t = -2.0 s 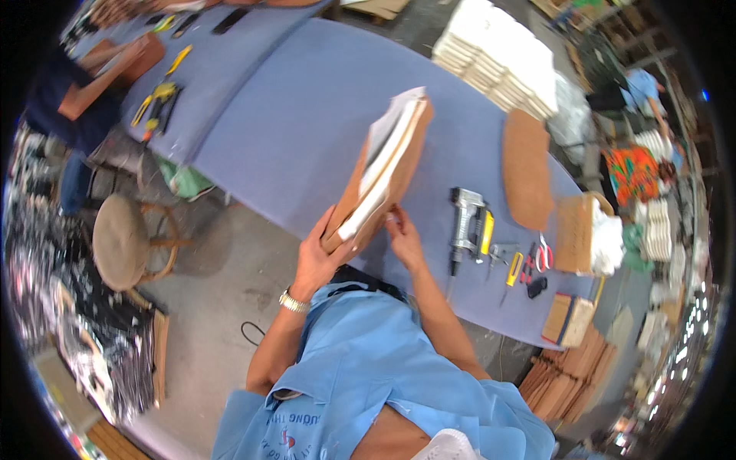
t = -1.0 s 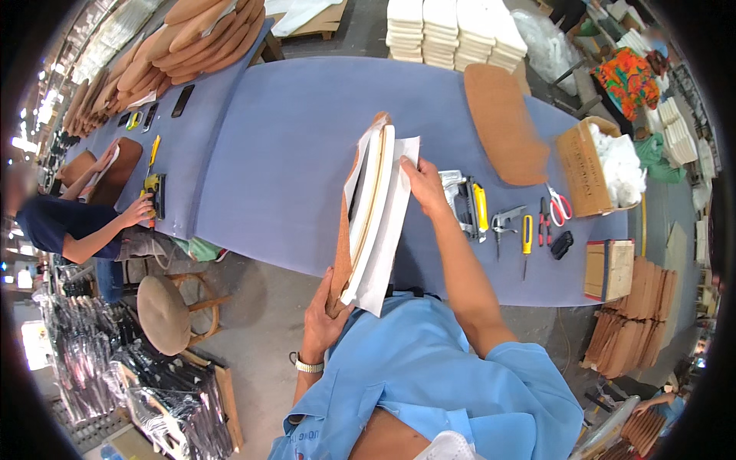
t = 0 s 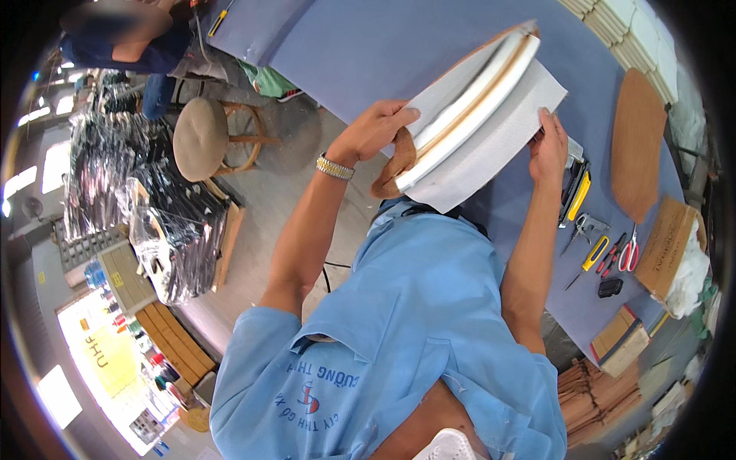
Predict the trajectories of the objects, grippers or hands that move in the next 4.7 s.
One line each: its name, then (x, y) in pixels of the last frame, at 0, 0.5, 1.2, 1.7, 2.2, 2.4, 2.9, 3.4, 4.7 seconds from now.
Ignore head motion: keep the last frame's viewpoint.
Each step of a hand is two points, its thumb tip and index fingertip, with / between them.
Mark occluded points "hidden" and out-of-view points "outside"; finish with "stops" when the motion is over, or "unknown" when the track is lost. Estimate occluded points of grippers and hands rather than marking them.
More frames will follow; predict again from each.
curved padded chair backrest with brown cover: (466, 117) (476, 130) (475, 109) (485, 128) (442, 85) (437, 78) (434, 77) (476, 58) (487, 68)
left hand: (419, 112)/(422, 119) (438, 118)/(430, 146) (408, 183)/(405, 143) (361, 178)/(370, 143) (336, 151)/(337, 128) (334, 148)/(334, 124) (334, 144)/(334, 123) outside (424, 125)/(419, 96)
right hand: (543, 109)/(536, 105) (443, 177)/(451, 169) (428, 145)/(440, 153) (379, 151)/(383, 146) (414, 85)/(411, 65) (503, 70)/(504, 60) (522, 37)/(521, 31) (501, 122)/(490, 130) (454, 118)/(449, 111)

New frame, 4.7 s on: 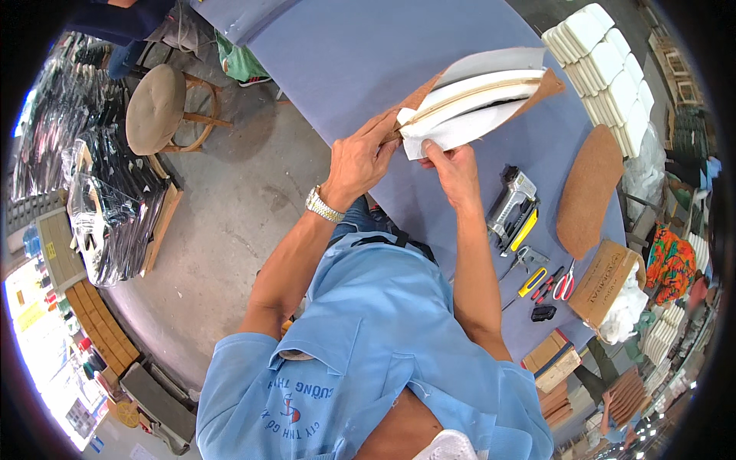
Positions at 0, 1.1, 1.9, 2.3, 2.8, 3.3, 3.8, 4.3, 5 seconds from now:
curved padded chair backrest with brown cover: (471, 103) (465, 95) (455, 91) (451, 78) (466, 83) (458, 87) (454, 79) (458, 82) (459, 88)
silver pneumatic staple gun: (512, 207) (512, 207) (512, 207) (512, 207) (518, 199) (498, 184) (427, 145) (421, 143) (412, 154)
left hand: (396, 143)/(398, 114) (388, 151)/(394, 115) (381, 132)/(366, 108) (382, 125)/(373, 100) (407, 134)/(389, 106) (398, 140)/(388, 115) (391, 133)/(383, 108) (380, 143)/(384, 108) (377, 152)/(385, 114)
right hand: (426, 142)/(421, 134) (417, 124)/(425, 119) (392, 137)/(398, 116) (465, 171)/(473, 163) (509, 202)/(521, 203) (483, 197)/(499, 184) (422, 166)/(424, 158) (413, 168)/(415, 154) (410, 178)/(413, 156)

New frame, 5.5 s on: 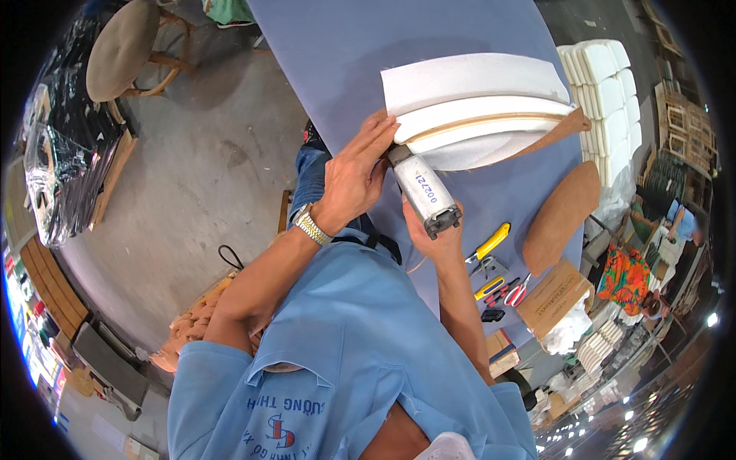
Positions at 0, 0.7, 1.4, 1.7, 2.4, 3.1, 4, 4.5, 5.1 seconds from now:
curved padded chair backrest with brown cover: (483, 117) (481, 138) (472, 141) (477, 139) (417, 206) (416, 220) (420, 211) (426, 198) (422, 201)
silver pneumatic staple gun: (424, 193) (461, 238) (487, 280) stops
left hand: (376, 165)/(397, 123) (392, 174)/(391, 132) (379, 180)/(390, 142) (379, 173)/(392, 136) (389, 199)/(435, 159) (469, 228)/(512, 201) (466, 223)/(508, 203) (466, 216)/(496, 209) (527, 196)/(518, 185)
right hand: (404, 206)/(411, 182) (448, 237)/(468, 227) (543, 155)/(548, 162) (554, 152)/(547, 153) (485, 218)/(473, 218) (493, 222)/(499, 218) (500, 210)/(477, 224) (497, 220)/(473, 221) (495, 208)/(476, 211)

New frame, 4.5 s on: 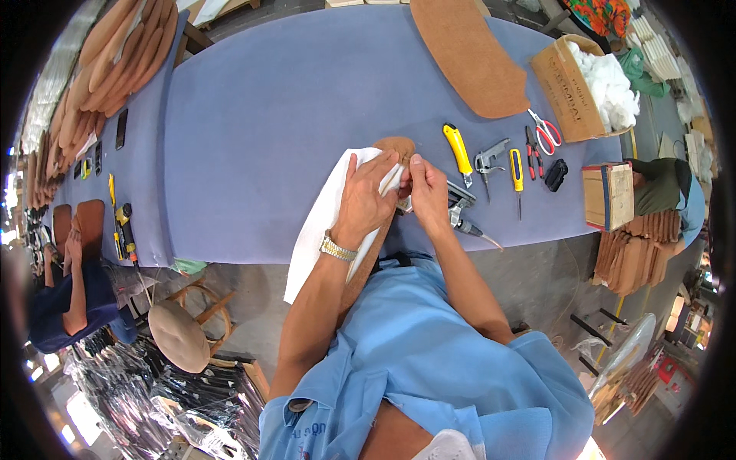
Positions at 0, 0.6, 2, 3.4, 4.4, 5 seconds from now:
curved padded chair backrest with brown cover: (351, 224) (349, 231) (339, 234) (347, 223) (346, 219) (350, 217)
silver pneumatic staple gun: (457, 207) (457, 207) (457, 207) (435, 178) (439, 175) (447, 169)
left hand: (390, 190)/(395, 155) (387, 119)/(388, 115) (391, 173)/(381, 137) (389, 178)/(386, 149) (390, 182)/(388, 144) (391, 180)/(393, 143)
right hand: (411, 156)/(404, 181) (394, 155)/(392, 175) (397, 159)/(394, 177) (424, 206)/(424, 162) stops

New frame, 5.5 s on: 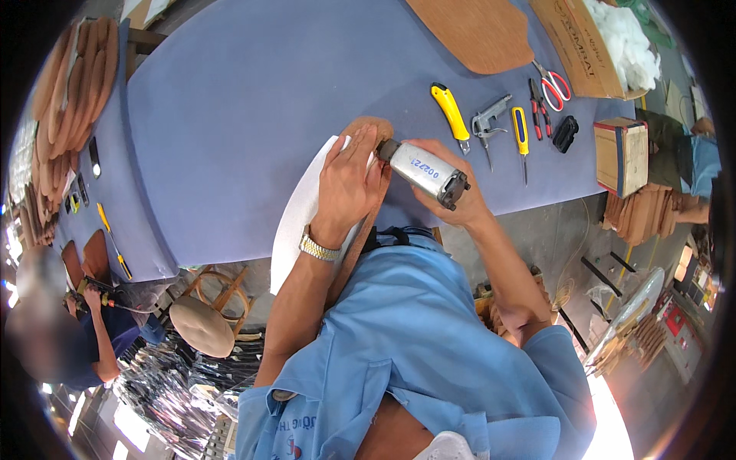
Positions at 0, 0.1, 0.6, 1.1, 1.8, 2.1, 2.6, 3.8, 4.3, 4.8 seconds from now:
curved padded chair backrest with brown cover: (333, 213) (329, 211) (334, 216) (343, 227) (347, 224) (346, 225) (333, 219) (335, 221) (331, 219) (328, 218)
silver pneumatic staple gun: (422, 172) (428, 179) (439, 204) (478, 233) stops
yellow utility knife: (450, 114) (450, 114) (450, 114) (435, 96) (295, 175) (338, 194) (367, 197) (354, 210) (372, 191) (372, 188)
left hand: (378, 164)/(371, 129) (377, 163)/(370, 129) (382, 160)/(360, 125) (359, 162)/(336, 125) (297, 185)/(287, 151) (336, 209)/(328, 177) (357, 214)/(359, 184) (345, 235)/(351, 205) (356, 221)/(367, 188) (361, 220)/(368, 188)
right hand: (416, 188)/(408, 143) (415, 189)/(410, 144) (429, 189)/(426, 157) (440, 112)/(444, 90) (382, 186)/(387, 166) (386, 165)/(399, 162) (386, 161)/(391, 165) (392, 163)/(393, 166) (388, 169)/(393, 171) (385, 166)/(390, 170)

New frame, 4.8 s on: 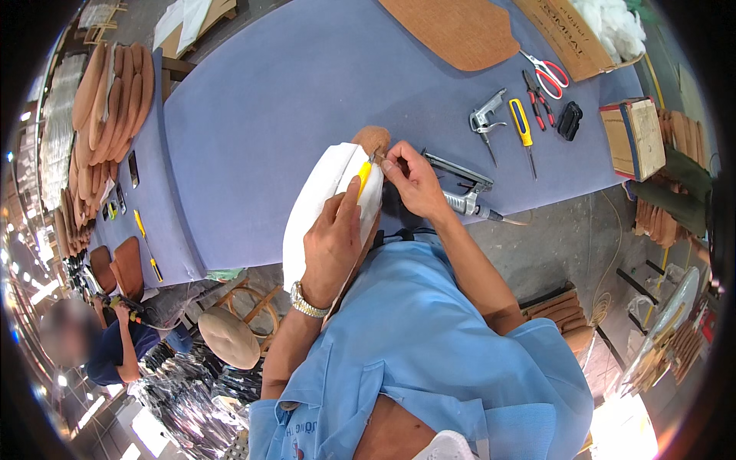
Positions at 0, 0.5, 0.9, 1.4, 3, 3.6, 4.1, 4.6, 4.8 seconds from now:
curved padded chair backrest with brown cover: (339, 221) (342, 219) (342, 221) (368, 227) (368, 227) (374, 234) (330, 184) (316, 180) (312, 183)
yellow utility knife: (362, 177) (364, 172) (359, 182) (310, 204) (376, 74) (471, 78) (457, 92) (442, 107) (442, 107)
left hand: (356, 210)/(358, 177) (357, 202)/(358, 168) (352, 211)/(354, 177) (313, 219)/(301, 190) (309, 306)/(309, 301) (323, 272)/(333, 260) (239, 276)/(243, 253) (186, 258)/(223, 227) (187, 262)/(224, 231)
right hand: (384, 165)/(389, 168) (386, 155)/(390, 159) (386, 156)/(390, 161) (431, 152)/(430, 151) (359, 82)/(361, 93) (465, 90)/(471, 87) (408, 108)/(417, 120) (439, 115)/(426, 123) (428, 119)/(421, 120)

